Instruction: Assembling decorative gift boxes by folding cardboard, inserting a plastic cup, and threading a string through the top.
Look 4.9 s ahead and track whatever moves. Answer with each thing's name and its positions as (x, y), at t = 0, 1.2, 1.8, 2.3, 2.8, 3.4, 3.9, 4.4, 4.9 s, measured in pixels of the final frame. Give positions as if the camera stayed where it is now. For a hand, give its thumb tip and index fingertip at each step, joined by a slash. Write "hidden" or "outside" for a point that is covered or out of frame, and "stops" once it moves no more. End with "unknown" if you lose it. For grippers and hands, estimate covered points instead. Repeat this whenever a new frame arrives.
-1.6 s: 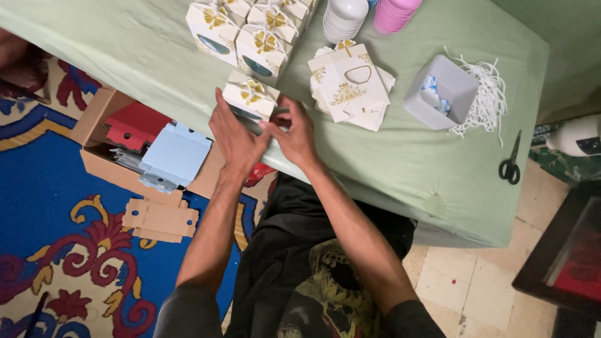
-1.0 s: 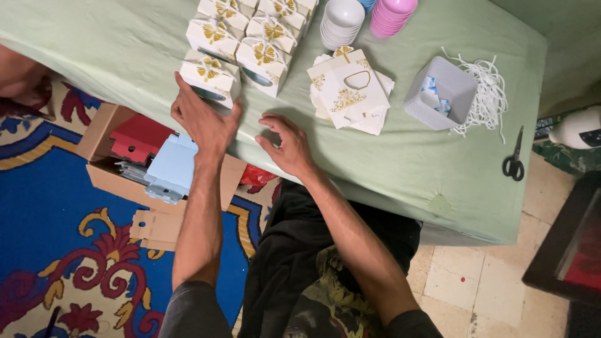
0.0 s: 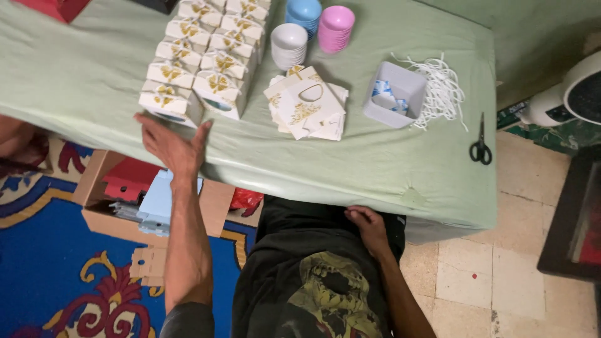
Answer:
white and gold foldable box blank: (300, 100) (294, 109) (324, 109) (384, 135) (383, 133) (371, 135) stops
left hand: (209, 125)/(138, 115) (295, 138)/(276, 125) (332, 151)/(327, 138) (361, 156)/(359, 137) (372, 167)/(357, 137) (362, 166)/(353, 142) (354, 167)/(356, 141) stops
right hand: (352, 211)/(349, 208) (343, 209)/(339, 208) (384, 191)/(376, 185) (390, 153)/(399, 143) (387, 153)/(395, 140) (399, 157)/(392, 149) (399, 157)/(395, 142) stops

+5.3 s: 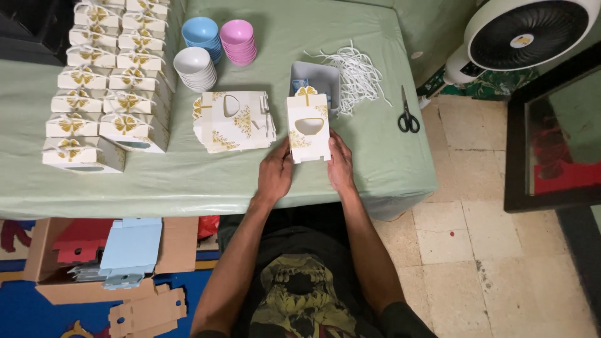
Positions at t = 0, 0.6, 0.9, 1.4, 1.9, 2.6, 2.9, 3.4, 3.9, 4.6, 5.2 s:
white and gold foldable box blank: (308, 126) (309, 126) (314, 136) (309, 150) (323, 161) (304, 174) (307, 156) (310, 164) (315, 151) (323, 148) (314, 154)
left hand: (289, 156)/(290, 137) (290, 155)/(291, 139) (287, 151)/(289, 139) (290, 168)/(282, 129) (293, 161)/(290, 146) (272, 151)/(274, 141) (278, 157)/(275, 141) (282, 163)/(281, 142) (314, 189)/(303, 149) (305, 162)/(290, 138) (298, 158)/(298, 144)
right hand: (330, 139)/(326, 126) (330, 138)/(327, 125) (340, 141)/(335, 129) (334, 149)/(329, 135) (346, 154)/(329, 146) (320, 154)/(323, 134) (325, 160)/(322, 138) (315, 149)/(323, 130) (329, 139)/(322, 132) (343, 135)/(325, 131) (330, 138)/(321, 135)

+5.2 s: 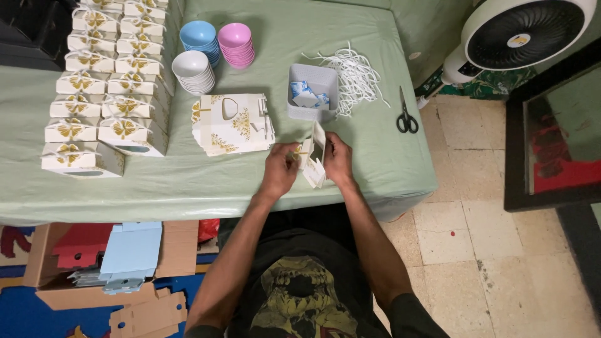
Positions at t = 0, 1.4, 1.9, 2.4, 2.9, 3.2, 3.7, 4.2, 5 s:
white and gold foldable box blank: (313, 155) (332, 153) (331, 150) (323, 153) (319, 156) (315, 156) (312, 156) stops
left hand: (297, 160)/(297, 145) (336, 186)/(328, 126) (333, 181)/(320, 131) (317, 185)/(313, 135) (311, 186)/(308, 139) (310, 186)/(304, 139) (314, 186)/(303, 138) (314, 189)/(300, 142) (313, 188)/(298, 142)
right hand: (328, 139)/(320, 136) (338, 152)/(334, 150) (340, 167)/(341, 133) (312, 184)/(330, 142) (318, 184)/(323, 153) (314, 185)/(323, 147) (310, 188)/(321, 146) (311, 186)/(319, 138) (320, 162)/(324, 129)

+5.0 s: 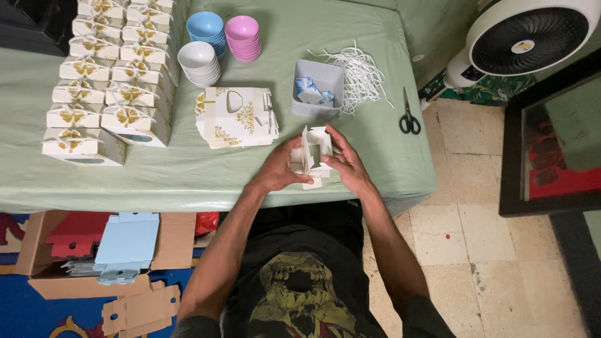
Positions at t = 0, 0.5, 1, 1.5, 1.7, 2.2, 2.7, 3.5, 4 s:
right hand: (323, 160)/(328, 127) (341, 120)/(333, 108) (331, 112)/(321, 109) (310, 99)/(309, 96) (311, 99)/(310, 97) (308, 100)/(311, 95) (337, 138)/(333, 127) (309, 173)/(327, 134) (308, 178)/(320, 126)

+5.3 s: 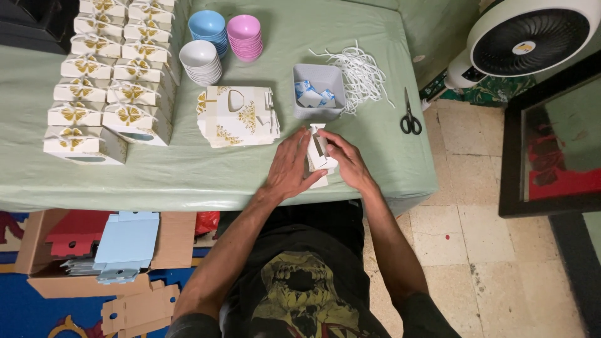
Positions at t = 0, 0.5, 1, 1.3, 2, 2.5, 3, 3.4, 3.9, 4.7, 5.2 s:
left hand: (328, 171)/(311, 132) (329, 172)/(309, 132) (327, 169)/(321, 141) (327, 170)/(314, 145) (328, 170)/(326, 142) stops
right hand: (328, 144)/(318, 130) (332, 143)/(327, 129) (332, 145)/(323, 132) (336, 141)/(330, 123) (328, 136)/(319, 129) (326, 139)/(325, 120) (330, 153)/(326, 150) (332, 154)/(327, 154) (334, 164)/(334, 163) (327, 155)/(325, 153) (329, 154)/(326, 155)

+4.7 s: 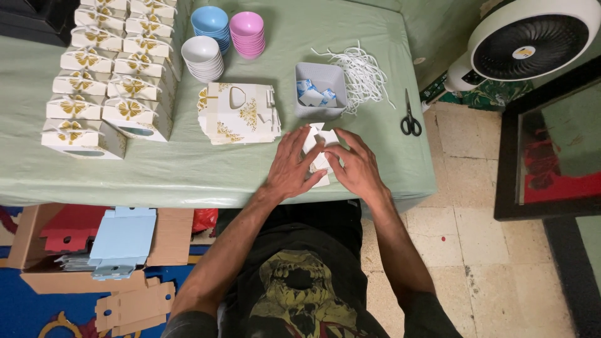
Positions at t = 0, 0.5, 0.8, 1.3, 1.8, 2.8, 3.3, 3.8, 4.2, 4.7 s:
left hand: (327, 169)/(326, 143) (328, 169)/(324, 143) (327, 170)/(324, 144) (327, 171)/(320, 138) (326, 171)/(313, 133) (324, 170)/(317, 136) (325, 172)/(318, 137) (325, 170)/(317, 136) (324, 171)/(320, 139) (324, 169)/(320, 144)

